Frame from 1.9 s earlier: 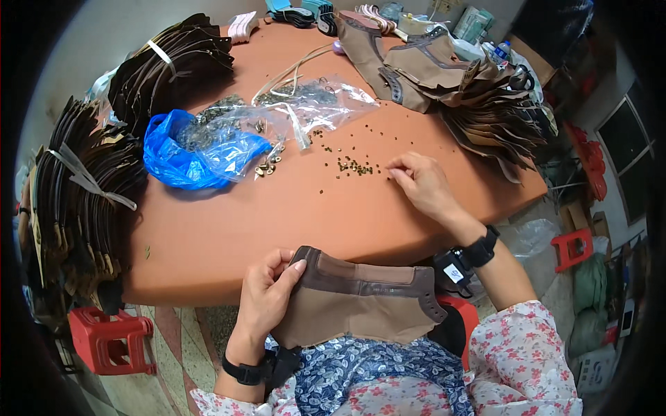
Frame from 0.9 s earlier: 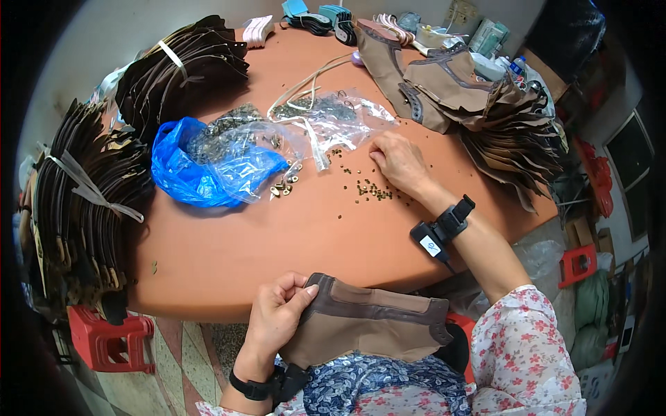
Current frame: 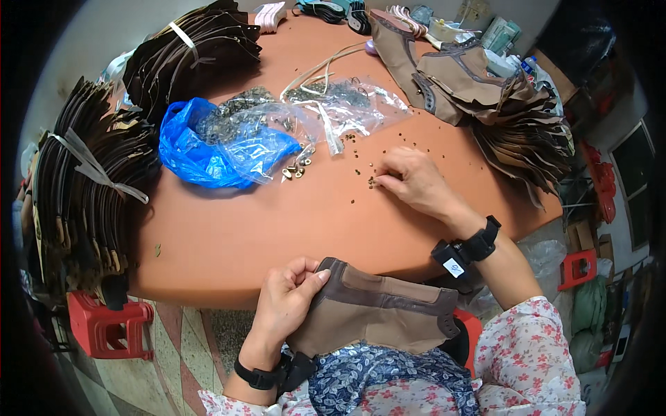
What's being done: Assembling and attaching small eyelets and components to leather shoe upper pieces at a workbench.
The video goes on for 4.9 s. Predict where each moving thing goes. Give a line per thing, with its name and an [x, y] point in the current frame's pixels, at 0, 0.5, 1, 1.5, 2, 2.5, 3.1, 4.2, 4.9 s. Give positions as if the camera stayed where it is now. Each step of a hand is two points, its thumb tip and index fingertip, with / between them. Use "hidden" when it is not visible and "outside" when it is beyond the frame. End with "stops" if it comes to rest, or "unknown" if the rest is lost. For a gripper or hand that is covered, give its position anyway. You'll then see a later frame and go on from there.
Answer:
brown leather shoe upper: [373, 310] [372, 311] [373, 310] [373, 312] [376, 314] [374, 313] [356, 330] [369, 324] [383, 311]
left hand: [324, 271]/[327, 275] [324, 270]/[328, 273] [324, 271]/[327, 274] [324, 270]/[328, 273] [322, 267]/[326, 270] [323, 268]/[329, 268] [336, 283]/[343, 271] [341, 285]/[345, 271] [326, 284]/[327, 284]
right hand: [381, 177]/[384, 174] [392, 187]/[394, 184] [361, 171]/[366, 168] [415, 212]/[414, 210] [419, 212]/[418, 207] [406, 215]/[410, 211] [358, 280]/[365, 274] [353, 272]/[363, 266] [409, 185]/[405, 179]

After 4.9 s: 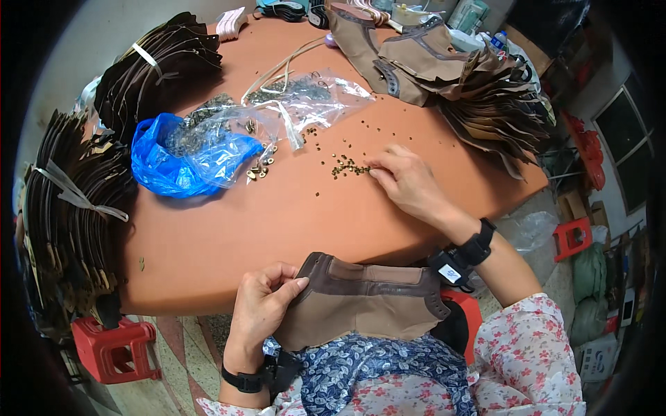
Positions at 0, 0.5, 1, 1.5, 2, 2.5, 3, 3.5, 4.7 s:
brown leather shoe upper: [362, 302] [360, 301] [359, 300] [358, 302] [347, 310] [330, 325] [331, 326] [333, 326] [335, 320]
left hand: [302, 279]/[303, 280] [303, 279]/[305, 279] [303, 279]/[305, 279] [305, 280]/[308, 278] [310, 279]/[316, 274] [314, 285]/[321, 277] [317, 284]/[325, 276] [315, 287]/[324, 274] [309, 280]/[320, 272]
right hand: [375, 172]/[371, 166] [385, 185]/[383, 179] [372, 178]/[373, 176] [343, 178]/[347, 174] [351, 249]/[354, 244] [330, 276]/[331, 271] [334, 272]/[334, 267] [337, 281]/[328, 271] [339, 266]/[336, 264]

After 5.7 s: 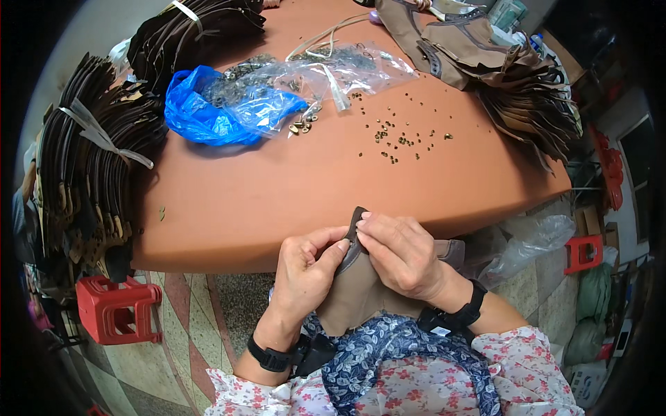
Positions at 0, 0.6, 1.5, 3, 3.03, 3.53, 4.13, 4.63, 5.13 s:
brown leather shoe upper: [362, 291] [372, 281] [384, 288] [370, 252] [371, 252] [368, 248] [357, 259] [359, 258] [364, 256]
left hand: [344, 243]/[356, 231] [348, 232]/[355, 230] [349, 238]/[353, 229] [356, 222]/[362, 225] [356, 222]/[362, 225] [356, 216]/[362, 219] [359, 220]/[367, 214] [358, 227]/[365, 219] [359, 231]/[364, 222]
right hand: [372, 251]/[366, 232] [385, 227]/[382, 203] [365, 239]/[367, 226] [435, 139]/[436, 134] [434, 139]/[435, 134] [435, 149]/[436, 148] [376, 223]/[385, 219] [375, 221]/[382, 211] [368, 219]/[377, 216]

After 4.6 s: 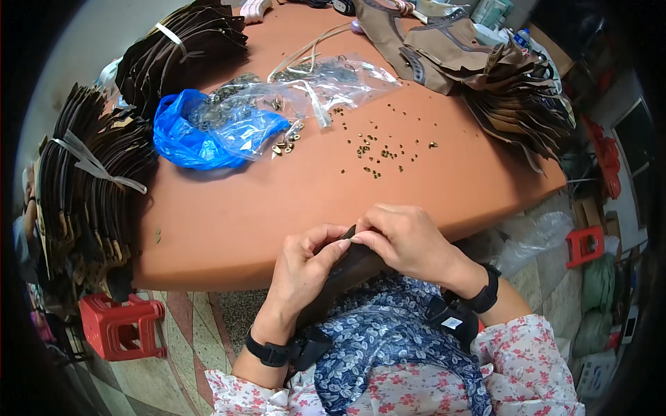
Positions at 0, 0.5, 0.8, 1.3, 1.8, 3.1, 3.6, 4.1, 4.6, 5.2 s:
brown leather shoe upper: [347, 274] [351, 271] [355, 270] [361, 267] [363, 263] [359, 263] stops
right hand: [360, 237]/[367, 227] [353, 235]/[363, 231] [366, 232]/[365, 231] [441, 139]/[438, 139] [440, 104]/[440, 104] [437, 172]/[435, 168] [433, 179]/[432, 175] stops

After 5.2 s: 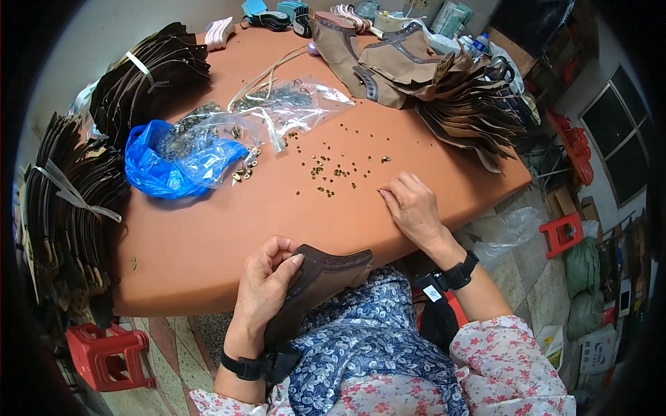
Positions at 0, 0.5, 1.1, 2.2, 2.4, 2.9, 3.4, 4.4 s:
brown leather shoe upper: [317, 281] [318, 281] [301, 290] [311, 290] [309, 290] [303, 283] [312, 273] [312, 274]
left hand: [299, 256]/[300, 253] [299, 259]/[301, 253] [285, 247]/[286, 244] [300, 259]/[304, 253] [301, 256]/[304, 251] [289, 240]/[290, 234] [294, 243]/[296, 234] [298, 246]/[304, 237]
right hand: [385, 193]/[387, 189] [384, 193]/[388, 191] [332, 260]/[332, 254] [313, 266]/[314, 250] [314, 273]/[310, 250] [311, 251]/[311, 241] [338, 214]/[337, 208] [353, 192]/[359, 189]

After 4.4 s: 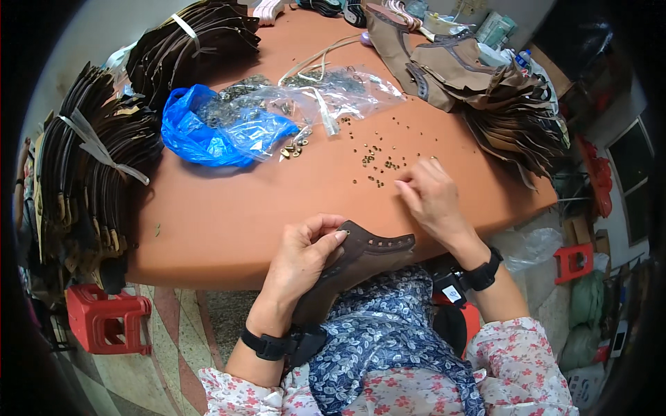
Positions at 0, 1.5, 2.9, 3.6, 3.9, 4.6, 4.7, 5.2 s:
brown leather shoe upper: [352, 262] [355, 261] [346, 269] [348, 269] [347, 272] [322, 299] [311, 276] [466, 24]
left hand: [342, 231]/[348, 223] [338, 230]/[343, 226] [340, 233]/[342, 229] [340, 231]/[342, 229] [342, 235]/[343, 230] [300, 263]/[294, 247] [272, 271]/[254, 243] [267, 233]/[264, 217]
right hand: [401, 185]/[407, 184] [422, 198]/[427, 196] [363, 234]/[367, 228] [366, 239]/[361, 231] [363, 238]/[363, 232] [329, 268]/[328, 254] [334, 241]/[328, 226] [517, 23]/[517, 24]

